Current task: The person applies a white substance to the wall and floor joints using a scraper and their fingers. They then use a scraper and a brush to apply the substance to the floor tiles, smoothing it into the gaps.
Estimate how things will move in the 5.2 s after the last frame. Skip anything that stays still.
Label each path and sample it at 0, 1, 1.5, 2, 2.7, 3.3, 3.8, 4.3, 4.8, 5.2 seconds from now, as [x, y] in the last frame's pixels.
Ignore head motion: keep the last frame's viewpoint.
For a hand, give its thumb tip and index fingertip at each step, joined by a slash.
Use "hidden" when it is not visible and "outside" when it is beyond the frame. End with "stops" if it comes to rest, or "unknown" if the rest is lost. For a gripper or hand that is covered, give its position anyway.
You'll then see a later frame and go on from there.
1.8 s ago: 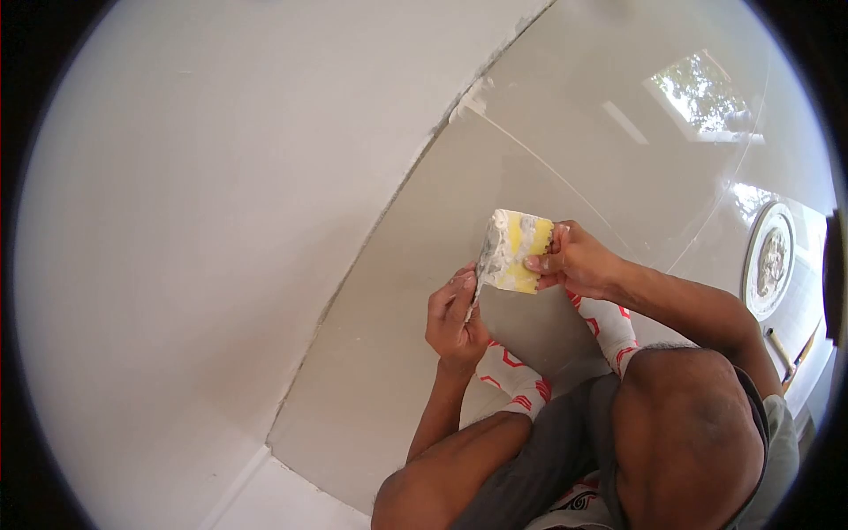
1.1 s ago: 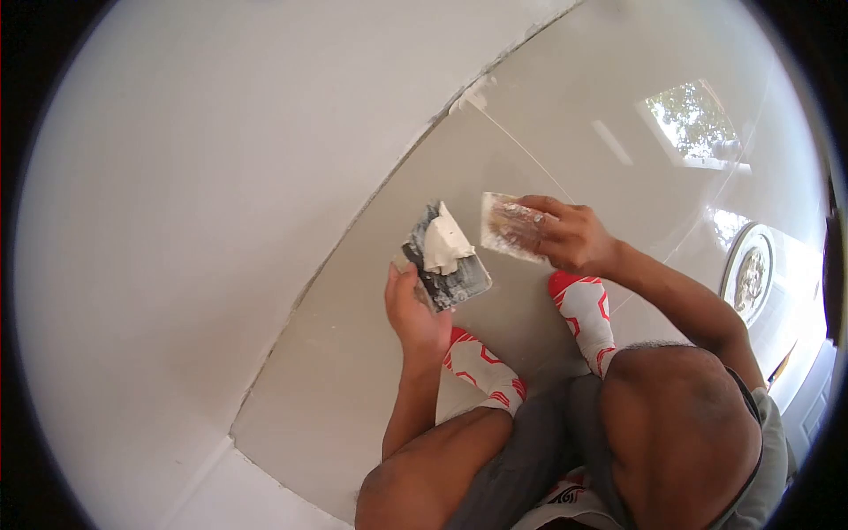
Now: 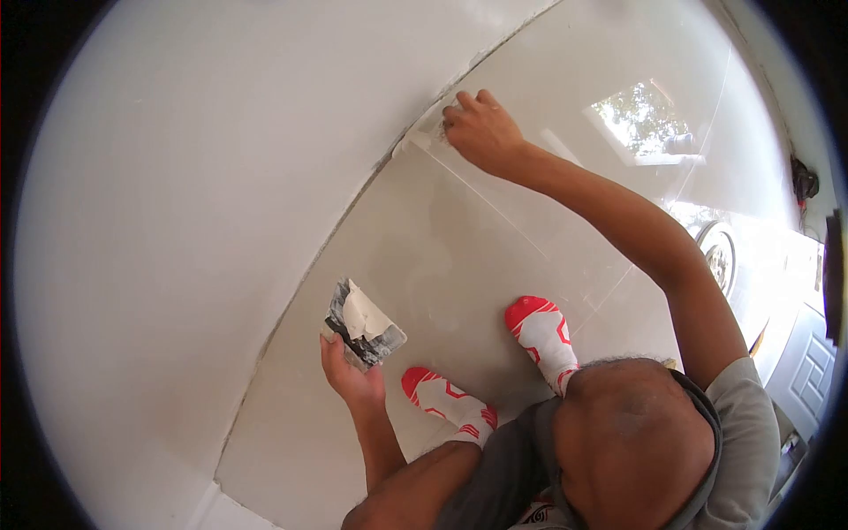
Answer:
dark metal scraper blade: [362, 326] [370, 322] [420, 288] [305, 339] [348, 334] [334, 340] [337, 343] [404, 298] [414, 267] [393, 284]
yellow plastic scraper: [443, 127] [490, 69] [464, 264] [540, 167] [510, 72] [529, 55] [545, 33] [531, 135] [539, 182] [561, 35]
left hand: [334, 338]/[334, 318] [342, 333]/[343, 310] [374, 298]/[377, 283] [298, 344]/[289, 322] [319, 326]/[332, 301] [308, 330]/[322, 314] [313, 332]/[324, 316] [362, 293]/[360, 278] [380, 262]/[378, 240] [370, 277]/[374, 260]
right hand: [464, 136]/[464, 131] [514, 82]/[513, 79] [510, 264]/[476, 266] [567, 183]/[549, 172] [520, 94]/[514, 85] [544, 68]/[547, 70] [564, 46]/[563, 44] [564, 141]/[536, 138] [565, 198]/[549, 195] [576, 48]/[566, 41]

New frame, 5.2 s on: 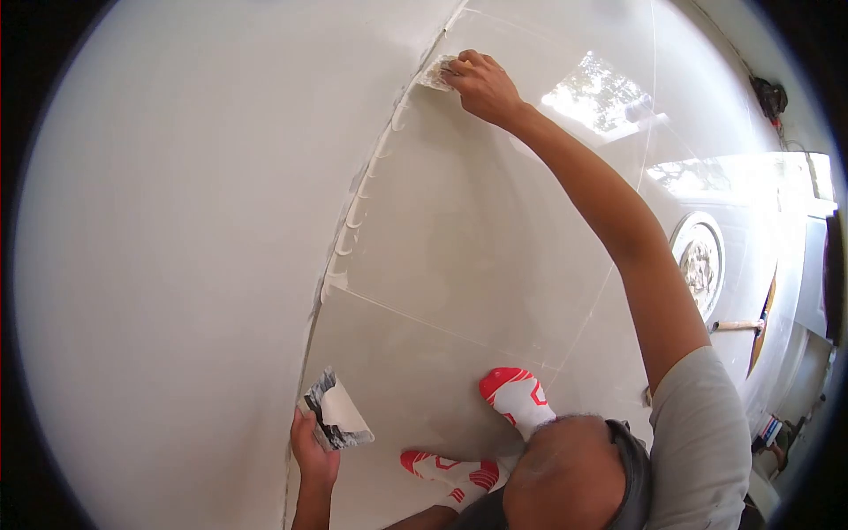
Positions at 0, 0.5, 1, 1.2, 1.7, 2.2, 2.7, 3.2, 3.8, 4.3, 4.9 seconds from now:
dark metal scraper blade: [334, 412] [334, 409] [332, 411] [331, 410] [336, 411] [328, 428] [295, 441] [305, 437] stops
yellow plastic scraper: [440, 74] [443, 58] [453, 44] [463, 22] [464, 55] [341, 403] [317, 344] [324, 314] [323, 298] [325, 295] [342, 216]
left hand: [311, 414]/[313, 394] [309, 410]/[313, 394] [307, 411]/[313, 396] [307, 410]/[311, 394] [305, 412]/[311, 395] [298, 433]/[302, 417] [277, 451]/[279, 439] [285, 447]/[290, 436] stops
right hand: [462, 82]/[449, 78] [464, 66]/[458, 65] [473, 45]/[467, 48] [483, 29]/[470, 31] [481, 55]/[465, 56] [378, 384]/[342, 402] [347, 343]/[324, 345] [349, 312]/[338, 307] [345, 314]/[346, 308] [354, 306]/[350, 301] [366, 232]/[362, 224]

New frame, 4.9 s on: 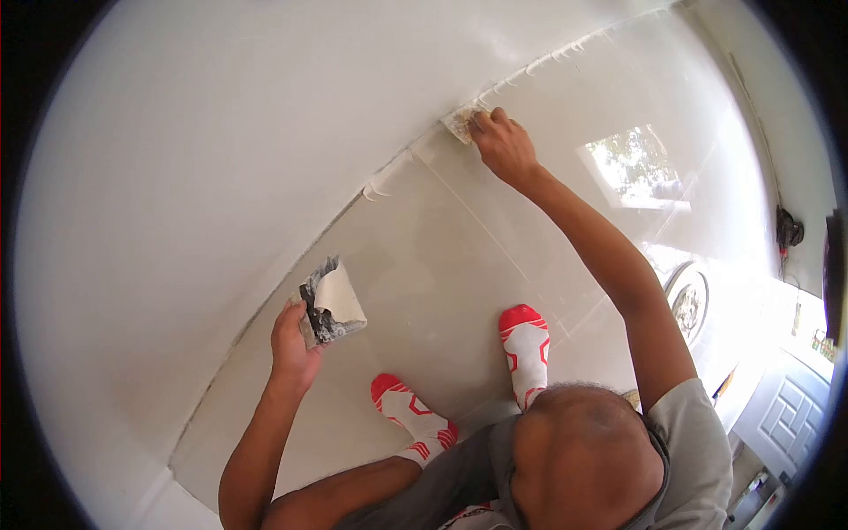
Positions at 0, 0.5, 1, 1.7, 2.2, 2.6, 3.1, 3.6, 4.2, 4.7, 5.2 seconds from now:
dark metal scraper blade: [330, 303] [333, 302] [331, 302] [333, 301] [359, 285] [340, 275] [340, 276] [375, 262] [321, 291] [276, 303] [288, 324]
yellow plastic scraper: [465, 122] [436, 142] [453, 124] [466, 104] [372, 268] [490, 121] [511, 83] [465, 180] [533, 60] [408, 180] [332, 291]
left hand: [302, 303]/[311, 294] [302, 301]/[312, 291] [303, 299]/[313, 293] [301, 298]/[313, 289] [332, 280]/[344, 271] [312, 273]/[318, 259] [313, 275]/[321, 263] [345, 263]/[356, 260] [299, 283]/[313, 272] [253, 296]/[267, 290] [267, 328]/[278, 316]
right hand: [479, 143]/[476, 136] [453, 168]/[456, 167] [482, 147]/[482, 143] [490, 120]/[493, 121] [438, 257]/[402, 257] [499, 143]/[486, 136] [522, 99]/[523, 97] [465, 218]/[442, 202] [538, 80]/[538, 77] [386, 196]/[393, 190] [357, 271]/[336, 263]

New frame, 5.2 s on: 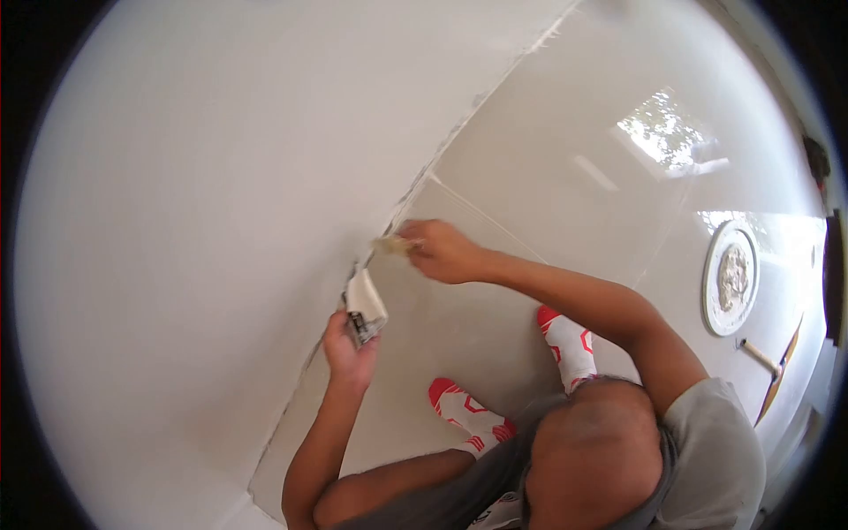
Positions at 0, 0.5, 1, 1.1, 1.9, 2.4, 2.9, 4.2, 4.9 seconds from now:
dark metal scraper blade: [362, 303] [388, 267] [395, 277] [395, 281] [412, 256] [393, 266] [467, 279] [404, 281] [404, 277]
yellow plastic scraper: [395, 245] [490, 180] [579, 15] [574, 14] [458, 183] [686, 262] [718, 294] stops
left hand: [344, 308]/[353, 298] [367, 258]/[382, 251] [374, 267]/[387, 262] [376, 273]/[390, 265] [394, 261]/[404, 255] [377, 249]/[405, 234] [435, 265]/[451, 251] [382, 258]/[398, 265] [385, 257]/[399, 260]
right hand: [417, 252]/[399, 248] [519, 193]/[498, 183] [588, 29]/[584, 24] [587, 28]/[582, 24] [491, 210]/[463, 190] [686, 268]/[685, 268] [622, 271]/[622, 245] [582, 42]/[582, 27] [568, 32]/[567, 24]

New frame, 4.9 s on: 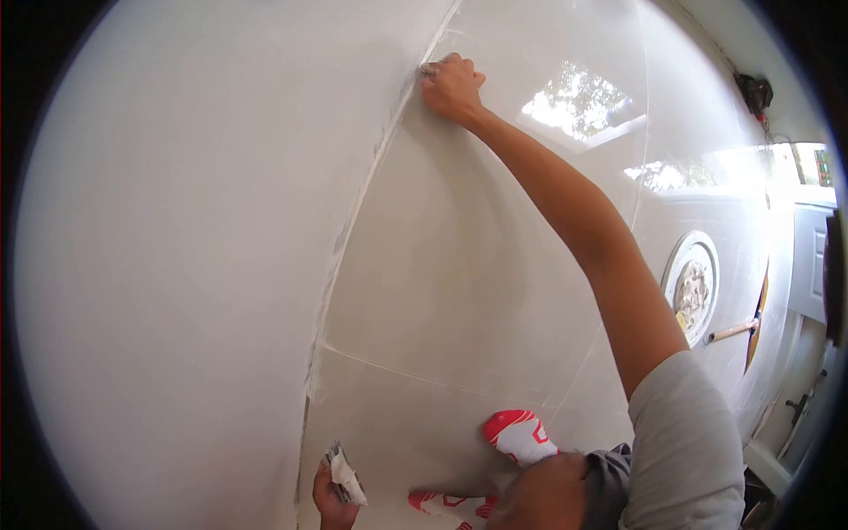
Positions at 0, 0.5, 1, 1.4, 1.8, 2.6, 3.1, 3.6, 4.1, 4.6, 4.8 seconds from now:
dark metal scraper blade: [343, 476] [342, 480] [357, 487] [374, 494] [388, 510] [397, 511] [401, 511] [418, 527] outside stops
left hand: [319, 463]/[331, 462] [320, 471]/[329, 468] [319, 483]/[332, 465] [341, 496]/[348, 481] [352, 513]/[359, 495] [361, 512]/[368, 497] [364, 512]/[372, 497] [375, 523]/[384, 509] outside/[389, 528] stops
right hand: [429, 80]/[426, 65] [434, 73]/[431, 56] [394, 342]/[375, 321] [462, 476]/[423, 475] [458, 511]/outside [467, 517]/outside [467, 519]/outside [467, 517]/outside outside [458, 522]/outside [454, 524]/outside

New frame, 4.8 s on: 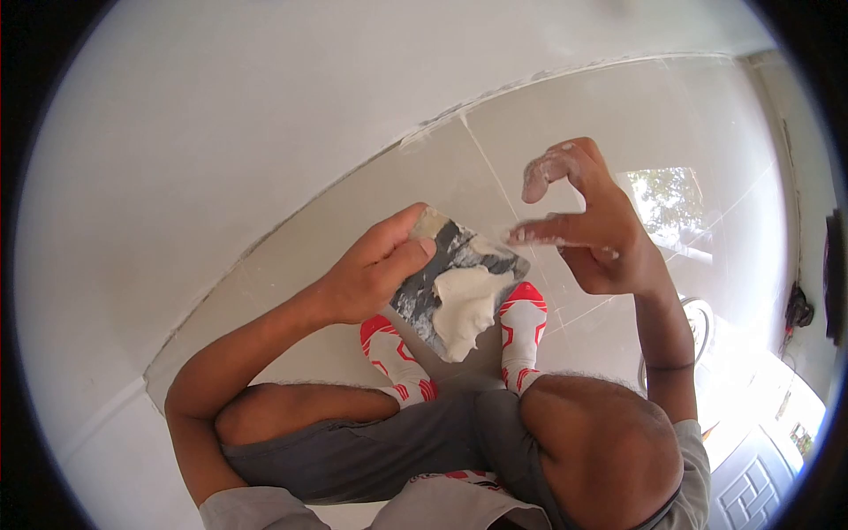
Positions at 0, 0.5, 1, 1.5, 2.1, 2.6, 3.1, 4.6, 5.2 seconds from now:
dark metal scraper blade: [458, 282] [402, 298] [388, 276] [393, 275] [441, 265] [407, 248] [325, 313] [340, 313] [410, 264]
left hand: [432, 243]/[444, 240] [386, 265]/[392, 230] [378, 240]/[380, 214] [382, 237]/[385, 213] [422, 236]/[441, 231] [382, 232]/[404, 225] [301, 305]/[317, 289] [312, 295]/[334, 284] [379, 240]/[403, 229]
right hand: [567, 233]/[525, 235] [597, 290]/[607, 245] [656, 412]/[671, 395] [662, 409]/[668, 397] [530, 294]/[515, 266] [511, 259]/[492, 231] [442, 150]/[409, 147] [499, 212]/[465, 180] [494, 274]/[469, 239]

